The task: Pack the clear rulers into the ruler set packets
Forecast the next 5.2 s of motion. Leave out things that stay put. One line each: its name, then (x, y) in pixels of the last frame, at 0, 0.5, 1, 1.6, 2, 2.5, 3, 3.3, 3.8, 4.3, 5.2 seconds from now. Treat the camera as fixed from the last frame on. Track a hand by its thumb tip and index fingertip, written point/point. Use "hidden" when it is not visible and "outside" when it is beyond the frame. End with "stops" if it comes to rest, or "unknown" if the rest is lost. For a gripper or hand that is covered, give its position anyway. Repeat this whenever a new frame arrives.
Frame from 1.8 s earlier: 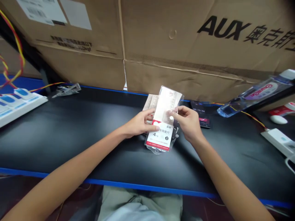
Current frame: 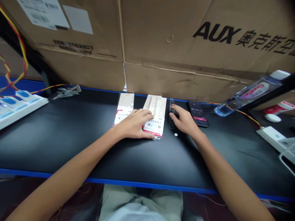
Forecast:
ruler set packet with red and white card: (155, 116) (157, 118) (156, 116) (156, 116) (159, 123) (149, 111) (122, 104) (122, 105) (122, 108) stops
ruler set packet with red and white card: hidden hidden hidden hidden hidden hidden (151, 114) (151, 114) (151, 114) (151, 114) (155, 123)
clear stencil ruler: (153, 110) (153, 110) (152, 109) (149, 107) (157, 112) (174, 115) (173, 114) (172, 114) (173, 114) (174, 114) (174, 110)
left hand: (155, 138)/(155, 120) (160, 127)/(159, 115) (155, 114)/(155, 109) (153, 112)/(154, 110) (157, 122)/(154, 122) (146, 114)/(147, 107) (121, 103)/(120, 101) (122, 104)/(122, 100) (120, 104)/(117, 96) (151, 124)/(145, 113) (160, 121)/(158, 112)
right hand: (171, 114)/(169, 107) (161, 119)/(163, 112) (170, 115)/(166, 106) (167, 113)/(167, 110) (160, 121)/(163, 118) (172, 112)/(175, 110) (175, 112)/(176, 111) (171, 115)/(174, 112) (172, 117)/(175, 115) (172, 116)/(173, 114) (165, 120)/(162, 118)

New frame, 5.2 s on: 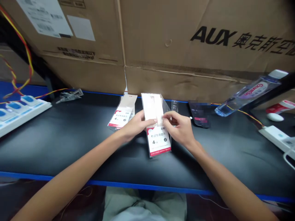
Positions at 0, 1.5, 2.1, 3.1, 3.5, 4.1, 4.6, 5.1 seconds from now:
ruler set packet with red and white card: (156, 125) (157, 123) (135, 109) (122, 112) stops
ruler set packet with red and white card: hidden hidden (154, 115) (154, 115) (154, 115) (152, 117) (154, 123) (157, 124)
clear stencil ruler: (153, 114) (156, 112) (178, 108) (175, 115) (174, 111) stops
clear stencil ruler: hidden hidden hidden hidden hidden (146, 113) (156, 113) (160, 114)
left hand: (160, 122)/(159, 114) (154, 130)/(160, 119) (134, 111)/(137, 98) (146, 118)/(146, 112) (152, 128)/(151, 108) (152, 117)/(150, 114) (154, 127)/(158, 118) (157, 130)/(157, 123)
right hand: (165, 121)/(163, 120) (158, 123)/(161, 123) (179, 108)/(180, 109) (173, 116)/(174, 113) (160, 123)/(160, 116) (162, 124)/(158, 119) (159, 125)/(158, 121) (164, 126)/(166, 126)

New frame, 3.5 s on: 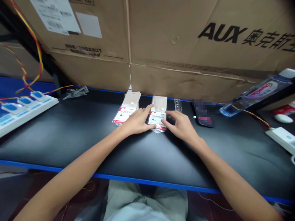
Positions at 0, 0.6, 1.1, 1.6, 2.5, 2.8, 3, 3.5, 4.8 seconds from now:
ruler set packet with red and white card: (158, 113) (156, 114) (158, 120) (161, 122) (162, 117) (160, 114) (160, 114) (163, 115) (130, 108)
clear stencil ruler: hidden (151, 110) (160, 110) (165, 112) (163, 109) (161, 107) (161, 107) (165, 107) (178, 114)
left hand: (156, 126)/(155, 106) (156, 115)/(154, 111) (158, 125)/(161, 116) (161, 128)/(161, 120) (159, 124)/(162, 111) (158, 120)/(159, 110) (158, 118)/(158, 109) (162, 123)/(164, 112) (130, 108)/(130, 90)
right hand: (164, 120)/(164, 114) (166, 122)/(162, 117) (163, 123)/(162, 119) (168, 124)/(170, 124) (176, 119)/(182, 125) (172, 115)/(174, 114) (170, 115)/(170, 113) (166, 118)/(169, 112) (180, 112)/(181, 113)

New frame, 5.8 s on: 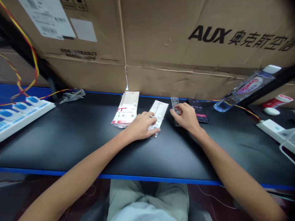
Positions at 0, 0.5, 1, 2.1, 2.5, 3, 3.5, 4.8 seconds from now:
ruler set packet with brown and white card: (156, 117) (158, 122) (156, 123) (156, 126) (155, 119) (154, 114) (154, 115) (155, 112)
clear stencil ruler: (158, 112) (158, 117) (155, 115) (158, 116) (154, 110) (151, 107) (151, 107) (168, 114)
left hand: (159, 130)/(155, 126) (155, 121)/(149, 112) (156, 119)/(157, 114) (157, 119)/(159, 111) (154, 113)/(156, 106) (153, 110)/(153, 103) (154, 111)/(154, 104) (156, 116)/(154, 102)
right hand: (171, 111)/(173, 110) (161, 123)/(163, 124) (160, 122)/(160, 121) (165, 125)/(170, 126) (167, 118)/(173, 120) (165, 113)/(168, 112) (165, 113)/(167, 112) (166, 112)/(169, 105)

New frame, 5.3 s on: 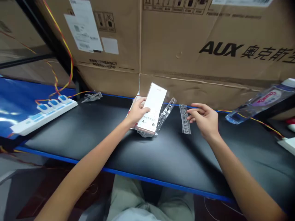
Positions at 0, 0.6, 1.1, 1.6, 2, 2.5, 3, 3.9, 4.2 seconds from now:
ruler set packet with brown and white card: (152, 110) (155, 114) (141, 106) (139, 110) stops
clear stencil ruler: (165, 115) (170, 118) (193, 111) (184, 119) stops
left hand: (151, 111)/(151, 102) (156, 113)/(155, 104) (141, 106)/(142, 98) (137, 109)/(136, 102) (134, 106)/(134, 102) (129, 102)/(127, 100) (125, 106)/(127, 105) unknown
right hand: (189, 111)/(191, 106) (171, 120)/(171, 111) (194, 113)/(192, 105) (184, 118)/(183, 114) (181, 119)/(183, 115) (182, 119)/(181, 115) (184, 114)/(186, 110) (187, 113)/(185, 112) (187, 113)/(185, 112)

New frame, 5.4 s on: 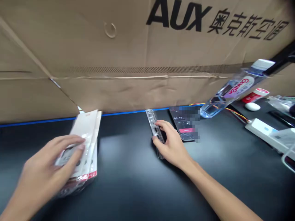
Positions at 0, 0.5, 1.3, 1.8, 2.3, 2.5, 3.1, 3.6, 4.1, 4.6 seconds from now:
ruler set packet with brown and white card: (79, 147) (79, 147) (79, 147) (79, 147) (82, 146) (79, 148) (132, 146) (135, 154) (134, 153) (112, 139)
clear stencil ruler: hidden hidden (145, 206) (150, 141) hidden hidden hidden hidden hidden hidden
clear stencil ruler: (156, 133) (157, 132) (161, 124) (161, 128) (148, 138) (146, 140) (134, 167) (141, 170) (143, 166) (165, 157)
right hand: (156, 137)/(154, 125) (159, 136)/(158, 126) (160, 134)/(162, 126) (160, 133)/(162, 127) (149, 148)/(150, 139) (146, 152)/(147, 137) (141, 170)/(133, 170) (142, 171)/(138, 169) (137, 169)/(139, 166) (156, 165)/(157, 160)

